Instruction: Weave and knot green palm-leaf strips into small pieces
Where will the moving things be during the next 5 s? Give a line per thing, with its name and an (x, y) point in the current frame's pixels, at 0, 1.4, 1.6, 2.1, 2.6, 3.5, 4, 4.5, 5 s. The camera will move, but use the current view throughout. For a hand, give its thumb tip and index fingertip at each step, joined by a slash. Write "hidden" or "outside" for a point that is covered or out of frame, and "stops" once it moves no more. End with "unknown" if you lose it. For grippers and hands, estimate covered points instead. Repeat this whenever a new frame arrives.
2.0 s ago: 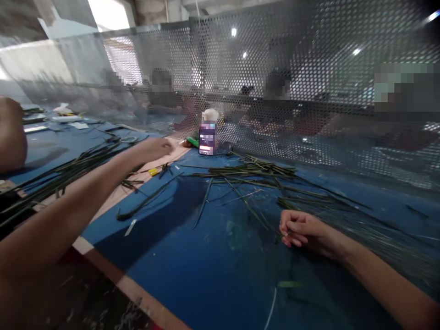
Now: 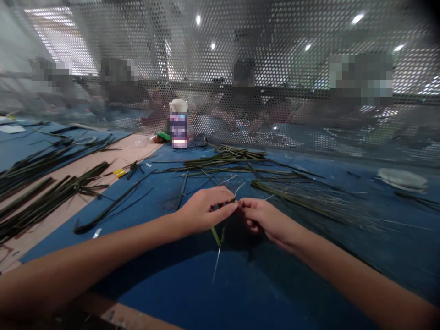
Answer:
green palm-leaf strip with pale midrib: (225, 218) (236, 208) (236, 211) (236, 203) (239, 212) (236, 208) (237, 212) (240, 216) (239, 209)
left hand: (238, 206)/(239, 213) (227, 221)/(234, 209) (231, 218)/(233, 208) (236, 206)/(233, 213) (243, 221)/(236, 228) (238, 213)/(232, 218) (241, 214)/(232, 221) (244, 222)/(234, 227) (240, 213)/(232, 219)
right hand: (233, 212)/(239, 214) (236, 213)/(236, 215) (236, 210)/(237, 211) (240, 200)/(239, 201) (240, 201)/(238, 206) (238, 205)/(234, 214) (238, 202)/(240, 212) (239, 211)/(239, 211) (244, 199)/(243, 203)

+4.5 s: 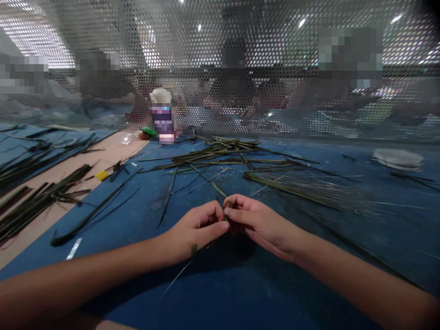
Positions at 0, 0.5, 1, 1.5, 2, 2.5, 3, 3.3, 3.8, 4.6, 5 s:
green palm-leaf strip with pale midrib: (225, 216) (224, 208) (223, 204) (224, 212) (225, 217) (224, 211) (215, 201) (215, 204) (217, 201) (225, 214) (223, 216)
left hand: (230, 223)/(219, 228) (225, 212)/(217, 219) (226, 211)/(218, 218) (226, 220)/(216, 226) (228, 232)/(215, 233) (224, 221)/(214, 226) (214, 196)/(208, 205) (217, 196)/(212, 205) (219, 197)/(214, 205) (224, 221)/(224, 224) (224, 225)/(222, 227)
right hand: (223, 211)/(225, 210) (229, 197)/(229, 201) (228, 199)/(229, 200) (227, 202)/(229, 204) (227, 202)/(231, 211) (224, 197)/(233, 215) (215, 217)/(230, 232) (221, 213)/(230, 226) (230, 199)/(234, 209) (224, 208)/(229, 214) (221, 207)/(227, 212)

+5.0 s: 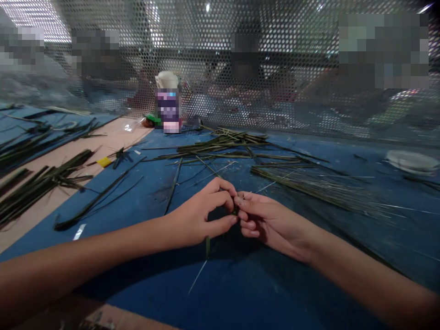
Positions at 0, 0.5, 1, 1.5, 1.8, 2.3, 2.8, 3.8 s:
green palm-leaf strip with pale midrib: (234, 211) (233, 205) (232, 198) (231, 198) (233, 197) (235, 202) (231, 199) (200, 191)
left hand: (235, 220)/(233, 221) (233, 213)/(230, 215) (236, 197)/(227, 207) (231, 204)/(221, 212) (232, 207)/(222, 212) (231, 214)/(222, 218) (229, 205)/(221, 211) (212, 171)/(215, 178)
right hand: (233, 202)/(238, 207) (233, 200)/(236, 204) (239, 183)/(237, 186) (238, 187)/(237, 186) (240, 189)/(237, 187) (240, 194)/(240, 190) (237, 197)/(233, 191) (284, 154)/(240, 171)

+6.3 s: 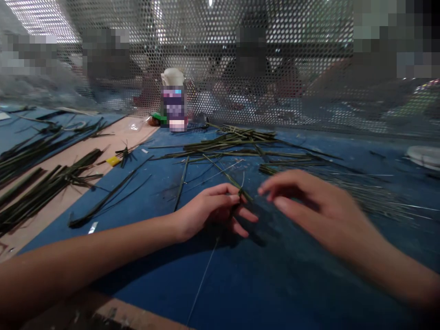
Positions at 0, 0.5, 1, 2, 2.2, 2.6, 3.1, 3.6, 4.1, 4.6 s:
green palm-leaf strip with pale midrib: (238, 199) (245, 207) (245, 205) (249, 199) (242, 194) (239, 192) (243, 192) (246, 199) (247, 199) (242, 191)
left hand: (242, 198)/(243, 203) (252, 205)/(245, 212) (247, 201)/(240, 204) (248, 200)/(240, 203) (242, 194)/(235, 197) (241, 189)/(233, 196) (245, 192)/(237, 194) (249, 203)/(243, 206) (247, 206)/(241, 209) (244, 193)/(240, 196)

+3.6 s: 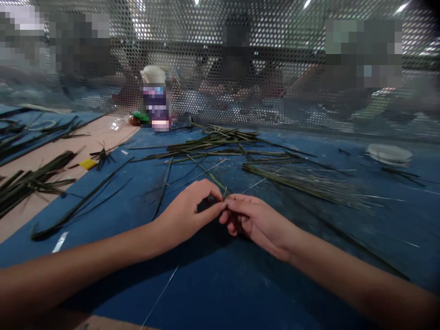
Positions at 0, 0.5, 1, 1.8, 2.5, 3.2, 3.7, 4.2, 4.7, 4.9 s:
green palm-leaf strip with pale midrib: (224, 199) (225, 198) (219, 191) (224, 196) (226, 198) (225, 194) (216, 186) (216, 190) stops
left hand: (226, 203)/(221, 205) (225, 205)/(220, 209) (220, 193)/(218, 196) (223, 200)/(224, 202) (224, 201)/(223, 204) (224, 196)/(226, 202) (223, 194)/(218, 203) (224, 197)/(216, 206) (223, 198)/(217, 207) (225, 200)/(219, 208)
right hand: (225, 202)/(225, 208) (232, 191)/(234, 195) (221, 200)/(224, 205) (226, 195)/(225, 203) (230, 191)/(229, 199) (240, 182)/(242, 189) (214, 205)/(217, 215) (207, 223)/(214, 236) (209, 230)/(215, 243) (210, 235)/(217, 246)

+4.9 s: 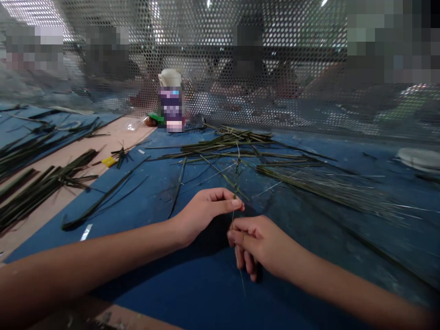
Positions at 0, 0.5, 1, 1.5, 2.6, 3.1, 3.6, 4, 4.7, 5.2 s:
green palm-leaf strip with pale midrib: (235, 191) (235, 191) (236, 193) (228, 188) (227, 190) (227, 190) (227, 189) (225, 188) (222, 188) (228, 190)
left hand: (243, 201)/(237, 209) (244, 200)/(237, 208) (243, 203)/(237, 210) (240, 196)/(229, 204) (238, 198)/(225, 205) (240, 195)/(228, 203) (240, 195)/(230, 202) (237, 194)/(226, 200) (216, 165)/(216, 187) (225, 171)/(228, 188)
right hand: (226, 236)/(234, 248) (223, 241)/(228, 253) (222, 245)/(224, 261) (234, 209)/(236, 214) (238, 218)/(243, 225) (246, 217)/(253, 226) (248, 222)/(256, 231) (247, 223)/(253, 232) (242, 227)/(247, 237) (238, 221)/(236, 233)

